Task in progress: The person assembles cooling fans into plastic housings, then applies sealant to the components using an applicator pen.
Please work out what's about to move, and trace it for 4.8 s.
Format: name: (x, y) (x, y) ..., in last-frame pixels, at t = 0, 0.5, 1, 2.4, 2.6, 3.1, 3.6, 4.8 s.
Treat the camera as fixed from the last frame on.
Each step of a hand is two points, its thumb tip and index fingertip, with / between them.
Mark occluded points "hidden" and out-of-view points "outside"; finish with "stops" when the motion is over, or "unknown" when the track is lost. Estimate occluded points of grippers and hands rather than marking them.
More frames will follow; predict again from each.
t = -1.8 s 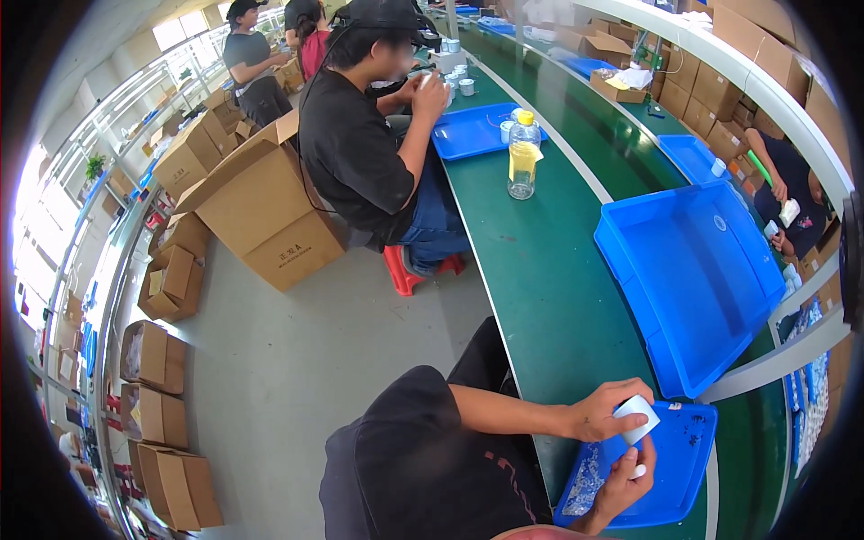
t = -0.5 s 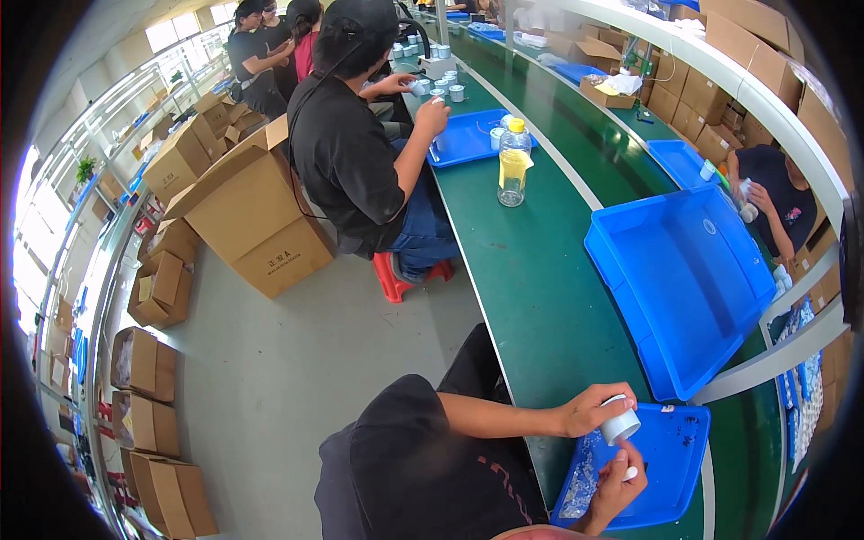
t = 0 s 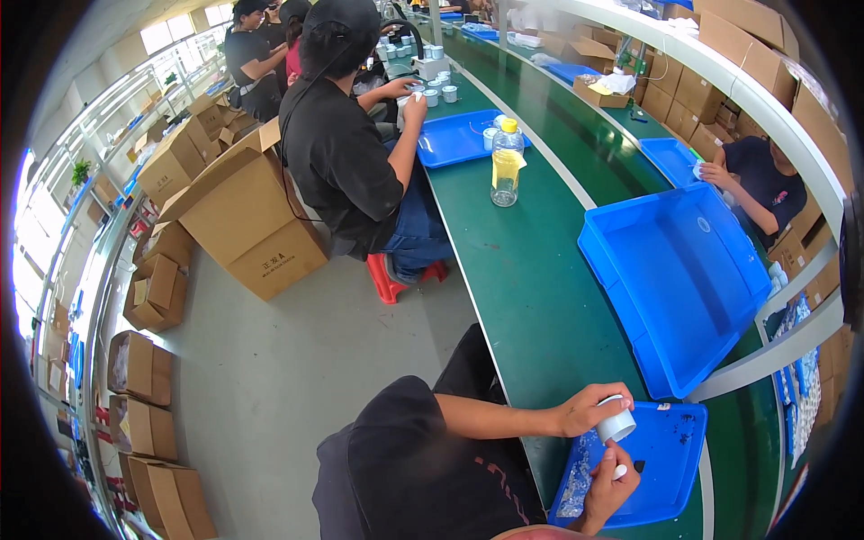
white applicator pen: (618, 471) (622, 476) (617, 492) (623, 508) (656, 496) (650, 492) (644, 489) (669, 457)
pale blue fan housing with wire: (614, 418) (615, 424) (621, 435) (622, 462) (617, 407) stops
left hand: (625, 404)/(629, 412) (626, 408)/(630, 416) (634, 423)/(636, 427) (612, 465)/(646, 446) (627, 388)/(633, 408) (631, 372)/(637, 394) (630, 374)/(637, 395) (630, 383)/(636, 398)
right hand: (612, 452)/(615, 439) (613, 451)/(613, 440) (610, 473)/(603, 468) (643, 494)/(630, 480) (671, 484)/(650, 482) (650, 475)/(646, 485) (644, 471)/(642, 483) (665, 440)/(661, 454)

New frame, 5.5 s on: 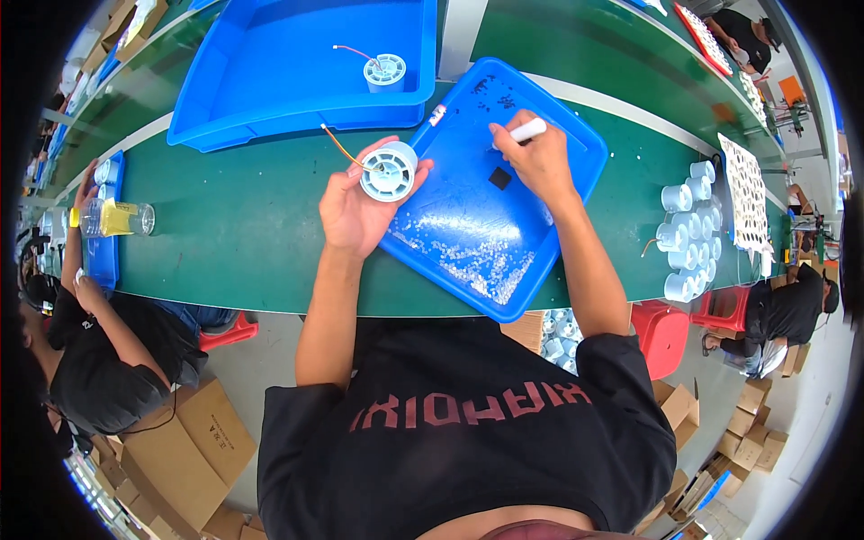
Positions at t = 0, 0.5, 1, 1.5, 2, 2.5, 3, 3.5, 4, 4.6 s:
white applicator pen: (520, 134) (532, 160) (492, 97) (487, 99) (482, 99) (478, 101) (510, 108) (534, 163) (497, 189) (467, 190)
pale blue fan housing with wire: (387, 171) (394, 162) (389, 159) (396, 162) (396, 163) (397, 163) (398, 163) (400, 163) (400, 156) (406, 158)
right hand: (491, 136)/(511, 145) (506, 156)/(524, 167) (464, 96)/(478, 109) (458, 95)/(474, 110) (454, 97)/(471, 111) (451, 99)/(467, 108) (477, 108)/(489, 123) (503, 161)/(521, 171) (477, 194)/(507, 166) (452, 195)/(472, 186)

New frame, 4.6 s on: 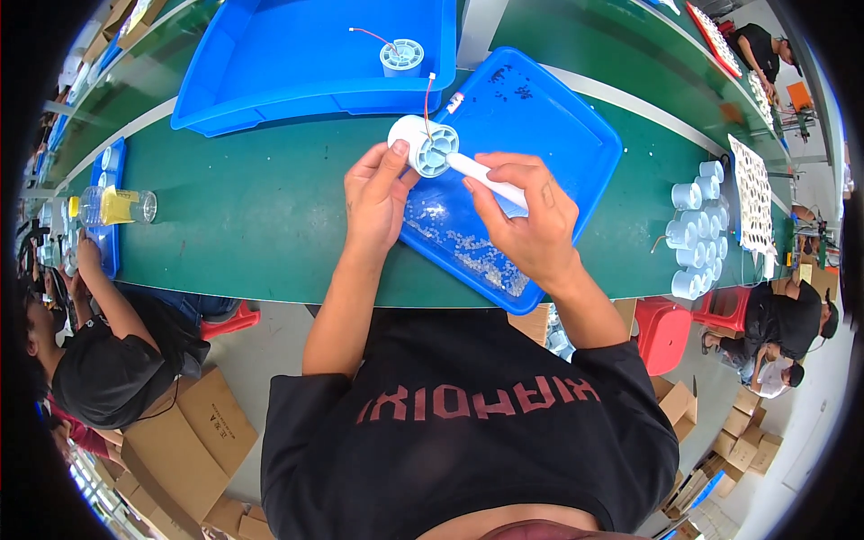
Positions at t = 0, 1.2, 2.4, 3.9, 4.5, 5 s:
white applicator pen: (489, 180) (489, 172) (505, 133) (470, 217) (471, 222) (486, 216)
pale blue fan housing with wire: (424, 146) (430, 142) (448, 112) (427, 155) (427, 156) (439, 161)
left hand: (398, 142)/(414, 137) (400, 138)/(415, 134) (431, 120)/(443, 117) (430, 177)/(431, 149) (424, 179)/(430, 142) (436, 181)/(447, 144)
right hand: (473, 184)/(495, 175) (468, 181)/(488, 169) (513, 138)/(526, 136) (464, 217)/(446, 174) (458, 226)/(434, 180) (477, 215)/(461, 168)

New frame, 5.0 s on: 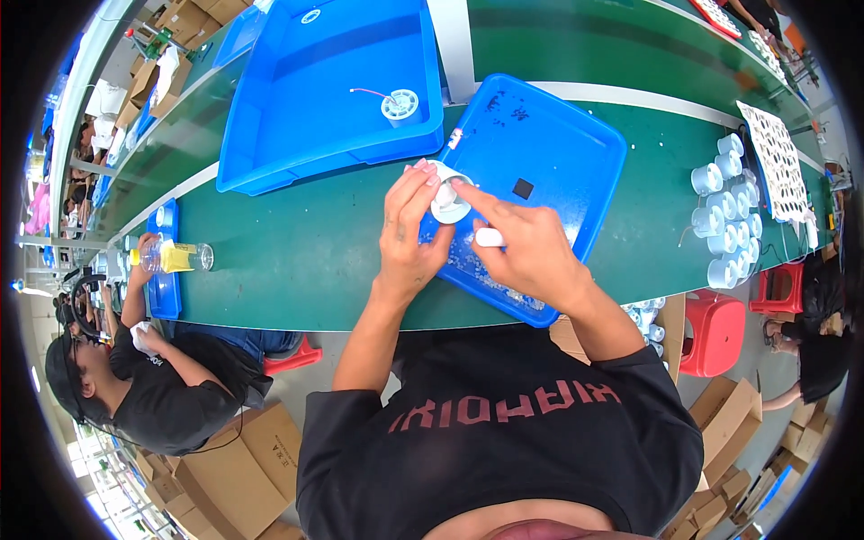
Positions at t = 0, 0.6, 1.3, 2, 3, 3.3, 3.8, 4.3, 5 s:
white applicator pen: (489, 238) (491, 252) (618, 217) hidden (563, 113) (561, 112) (560, 104) (593, 137) (590, 139)
pale blue fan housing with wire: (447, 194) (453, 192) (360, 138) (386, 119) stops
pale blue fan housing with wire: (721, 274) (721, 274) (721, 274) (722, 270) (419, 202) (418, 185) (430, 185) stops
left hand: (446, 213)/(439, 180) (450, 214)/(439, 175) (376, 154)/(337, 126) (351, 116)/(336, 100) (453, 192)/(454, 162) (427, 186)/(432, 152) (401, 179)/(409, 153) (407, 176)/(413, 155) (410, 181)/(414, 157)
right hand: (482, 238)/(458, 198) (476, 246)/(460, 217) (606, 205)/(616, 189) (718, 272)/(730, 277) (558, 104)/(549, 102) (539, 116)/(540, 108) (535, 112)/(543, 112) (568, 143)/(579, 145) (565, 147)/(576, 148)

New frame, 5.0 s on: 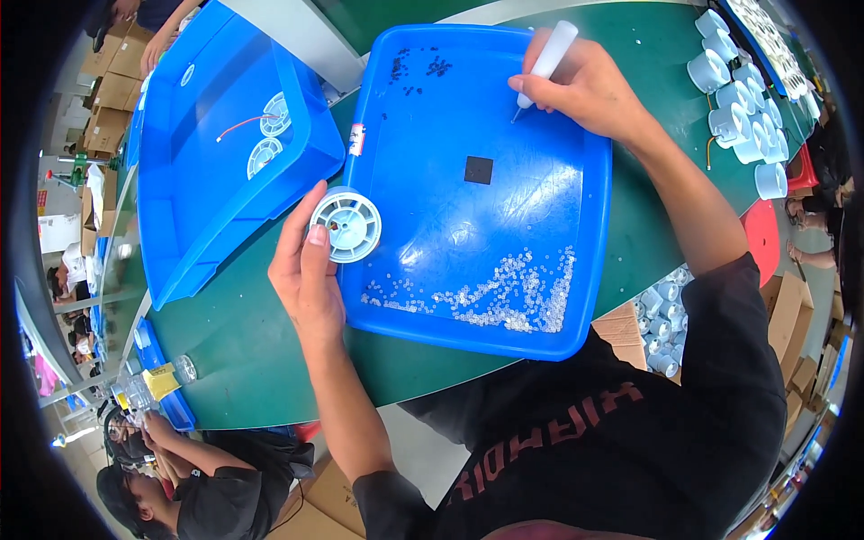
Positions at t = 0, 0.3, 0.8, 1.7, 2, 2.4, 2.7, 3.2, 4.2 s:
white applicator pen: (545, 63) (543, 71) (446, 29) (461, 8) (449, 11) (492, 2) (485, 3) (469, 6) (464, 11)
pale blue fan housing with wire: (346, 225) (347, 225) (333, 238) (337, 239) (326, 232) (309, 278) (301, 276) (317, 252) (339, 242)
left hand: (319, 226)/(319, 188) (322, 225)/(322, 187) (315, 215)/(319, 181) (335, 220)/(330, 183) (334, 218)/(328, 183) (369, 200)/(354, 169) (361, 205)/(351, 172) (348, 217)/(340, 182) (340, 218)/(335, 183)
right hand: (514, 88)/(530, 84) (511, 101)/(528, 90) (434, 60)/(449, 49) (440, 30)/(459, 28) (433, 38)/(450, 31) (471, 21)/(485, 17) (463, 21)/(481, 20) (445, 29)/(462, 27) (440, 36)/(458, 28)

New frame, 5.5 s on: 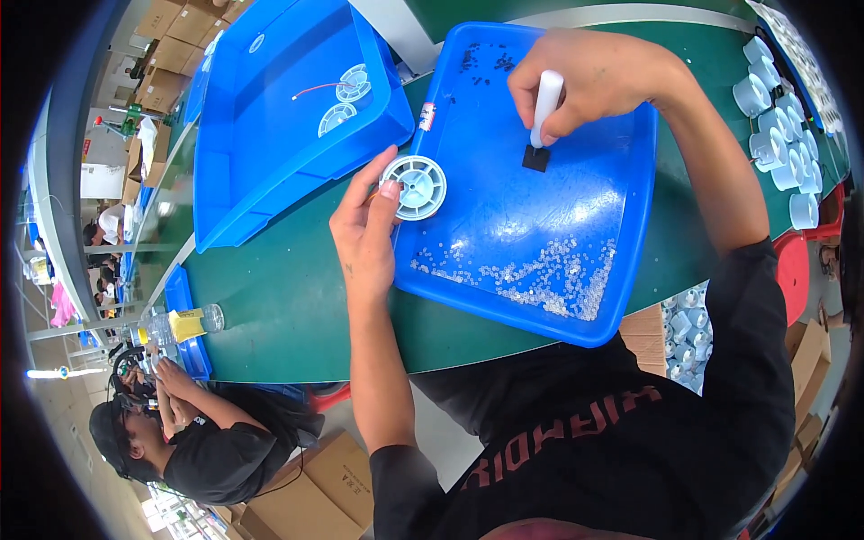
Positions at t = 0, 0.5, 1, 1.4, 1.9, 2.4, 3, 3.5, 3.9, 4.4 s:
white applicator pen: (545, 108) (488, 111) (424, 150) (424, 155) (435, 202) (429, 231) (453, 168) (479, 222) (533, 45) hidden
pale blue fan housing with wire: (413, 188) (376, 165) (379, 163) (382, 164) (390, 189) (392, 205) (362, 187) (401, 200) (296, 193) (303, 110)
left hand: (391, 183)/(390, 152) (371, 186)/(339, 151) (385, 187)/(335, 159) (384, 188)/(340, 157) (351, 188)/(344, 169) (345, 189)/(353, 184) (390, 195)/(279, 196) (439, 210)/(339, 215) (296, 186)/(236, 196) (311, 105)/(302, 112)
right hand: (549, 138)/(541, 120) (497, 147)/(476, 133) (460, 163)/(425, 154) (461, 167)/(428, 159) (447, 232)/(438, 214) (443, 258)/(425, 235) (457, 199)/(411, 179) (477, 228)/(426, 204) (565, 58)/(556, 54) (746, 140)/(757, 128)

